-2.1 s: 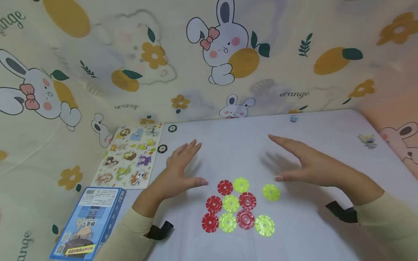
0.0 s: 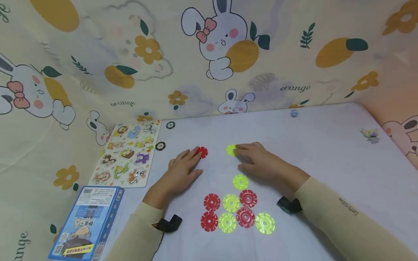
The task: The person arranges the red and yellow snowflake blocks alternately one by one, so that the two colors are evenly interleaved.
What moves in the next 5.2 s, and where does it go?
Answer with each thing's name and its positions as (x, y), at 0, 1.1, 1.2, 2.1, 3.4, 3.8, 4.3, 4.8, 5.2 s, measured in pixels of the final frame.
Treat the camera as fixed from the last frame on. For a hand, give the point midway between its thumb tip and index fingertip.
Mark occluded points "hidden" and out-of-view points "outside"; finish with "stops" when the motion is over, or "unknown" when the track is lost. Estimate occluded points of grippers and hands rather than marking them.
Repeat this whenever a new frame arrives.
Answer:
yellow snowflake block: (233, 150) (212, 149) stops
red snowflake block: (248, 199) (248, 199) (248, 199) (248, 199) (241, 151) (237, 150) (229, 148) (225, 146) (224, 146)
left hand: (206, 161) (208, 162) (207, 161) (217, 165) (216, 165) unknown
right hand: (239, 157) (217, 163) (216, 162) (247, 175) (249, 152) (241, 163) (231, 159) (228, 160) (226, 160)

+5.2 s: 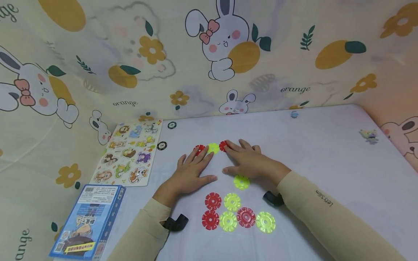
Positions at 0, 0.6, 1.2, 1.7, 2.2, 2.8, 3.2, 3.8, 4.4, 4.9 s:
yellow snowflake block: (242, 182) (242, 182) (242, 182) (240, 187) (247, 152) (245, 144) (238, 143) stops
right hand: (227, 159) (229, 154) (247, 183) (246, 185) (254, 150) (247, 152) (240, 154) (239, 155) (236, 164) (218, 202)

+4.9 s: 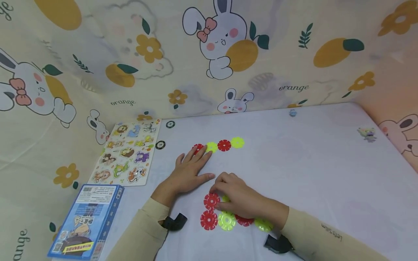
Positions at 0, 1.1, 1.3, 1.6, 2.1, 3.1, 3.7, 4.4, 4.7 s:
red snowflake block: (212, 202) (256, 140) (254, 140) stops
yellow snowflake block: (227, 199) (227, 199) (227, 199) (227, 199) (227, 199) (232, 202) (239, 207) (269, 144) (272, 135)
right hand: (216, 201) (261, 146) (256, 152) (253, 152) (252, 151) (235, 201) (238, 208) (273, 142) (276, 139)

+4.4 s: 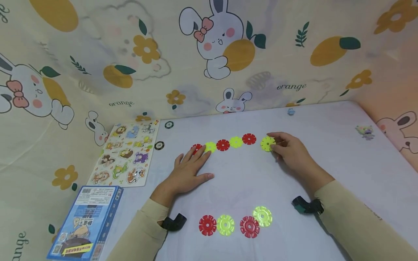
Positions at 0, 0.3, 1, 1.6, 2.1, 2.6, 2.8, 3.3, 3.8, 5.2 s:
yellow snowflake block: (268, 144) (270, 134) (261, 136) stops
red snowflake block: (208, 225) (208, 225) (208, 225) (208, 225) (208, 225) (207, 226) (207, 222) (257, 167) (279, 139) (277, 135)
right hand: (272, 141) (275, 138) (264, 147) (261, 145) (221, 195) (212, 223) (215, 217) (261, 161) (292, 138) (277, 145)

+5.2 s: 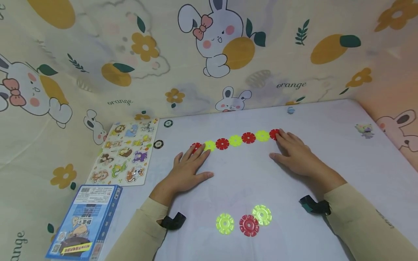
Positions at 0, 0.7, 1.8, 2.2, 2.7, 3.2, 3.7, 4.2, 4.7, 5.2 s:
yellow snowflake block: (225, 223) (225, 223) (261, 164) (299, 139) (295, 134) (291, 133) stops
red snowflake block: (249, 225) (249, 225) (249, 225) (249, 225) (249, 225) (249, 225) (249, 225) (249, 225) (249, 225) (247, 216)
right hand: (277, 144) (235, 189) (264, 161) (307, 136) (295, 141) (291, 142) (291, 143) (283, 138) (244, 208) (247, 211)

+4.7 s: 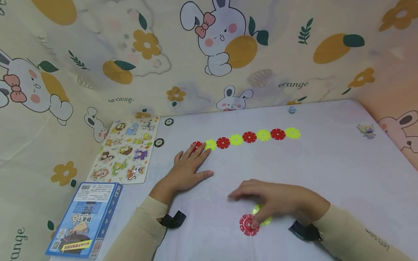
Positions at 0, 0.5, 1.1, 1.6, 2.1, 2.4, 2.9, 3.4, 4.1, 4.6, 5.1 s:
red snowflake block: (249, 225) (248, 216) (308, 144) (313, 133) (307, 130) stops
yellow snowflake block: (263, 215) (263, 215) (263, 215) (263, 215) (263, 215) (263, 215) (263, 215) (263, 215) (260, 198) (315, 139) hidden
right hand: (244, 208) (248, 211) (312, 137) (316, 135) (307, 139) (306, 140) (306, 138) (276, 160) (263, 198) (318, 135) unknown

